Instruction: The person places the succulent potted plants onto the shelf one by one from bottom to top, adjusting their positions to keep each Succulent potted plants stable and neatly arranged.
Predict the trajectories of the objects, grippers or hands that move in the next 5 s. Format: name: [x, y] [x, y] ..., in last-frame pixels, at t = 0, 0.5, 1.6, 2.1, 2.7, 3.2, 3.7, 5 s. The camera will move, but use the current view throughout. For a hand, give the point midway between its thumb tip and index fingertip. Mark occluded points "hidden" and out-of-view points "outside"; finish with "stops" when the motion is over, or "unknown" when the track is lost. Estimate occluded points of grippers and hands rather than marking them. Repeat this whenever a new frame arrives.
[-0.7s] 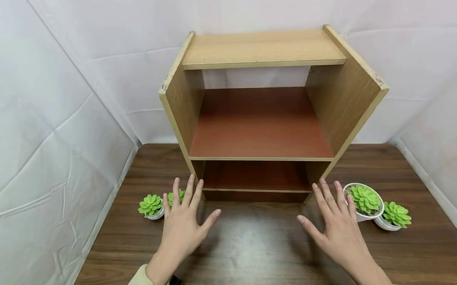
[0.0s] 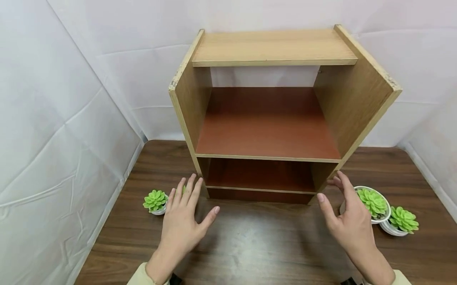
left hand: [213, 191] [206, 189] [180, 190] [168, 193] [157, 196] [155, 196] [159, 202] [163, 202]
right hand: [325, 182] [330, 160] [332, 151] stops

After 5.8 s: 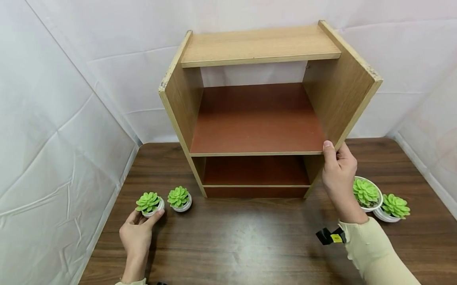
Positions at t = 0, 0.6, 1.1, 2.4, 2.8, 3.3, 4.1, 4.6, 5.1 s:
small green succulent in white pot: [150, 204] [149, 204] [153, 203] [160, 202] [163, 200] [171, 199] [182, 198] [189, 198] [193, 197]
left hand: [159, 204] [159, 204] [161, 203] [168, 203] [171, 201] [178, 201] [188, 200] [195, 202] [199, 200]

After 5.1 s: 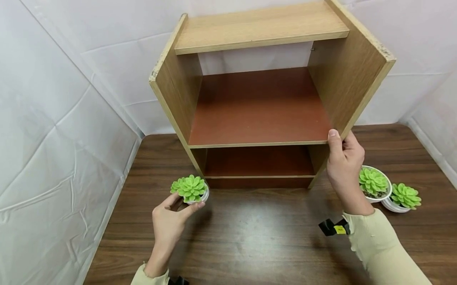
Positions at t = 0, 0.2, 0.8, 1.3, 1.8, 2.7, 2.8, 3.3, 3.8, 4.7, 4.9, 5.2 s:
small green succulent in white pot: [193, 190] [195, 190] [201, 190] [204, 188] [207, 186] [213, 183] [215, 182] [214, 180] [216, 178] [218, 174] [221, 172] [221, 171]
left hand: [200, 193] [200, 193] [206, 192] [210, 191] [212, 189] [217, 185] [219, 185] [218, 183] [219, 180] [222, 175] stops

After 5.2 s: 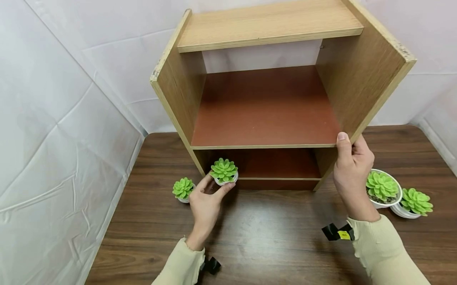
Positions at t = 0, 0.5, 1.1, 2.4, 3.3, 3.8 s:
small green succulent in white pot: [224, 172] [226, 170] [226, 169] [228, 164] stops

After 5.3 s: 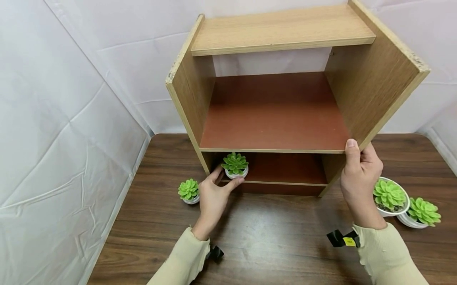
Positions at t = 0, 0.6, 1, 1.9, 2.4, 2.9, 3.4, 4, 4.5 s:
left hand: [236, 168] [233, 171] [232, 174] [226, 179] [224, 182] [217, 185] [211, 186] [202, 186] [196, 187]

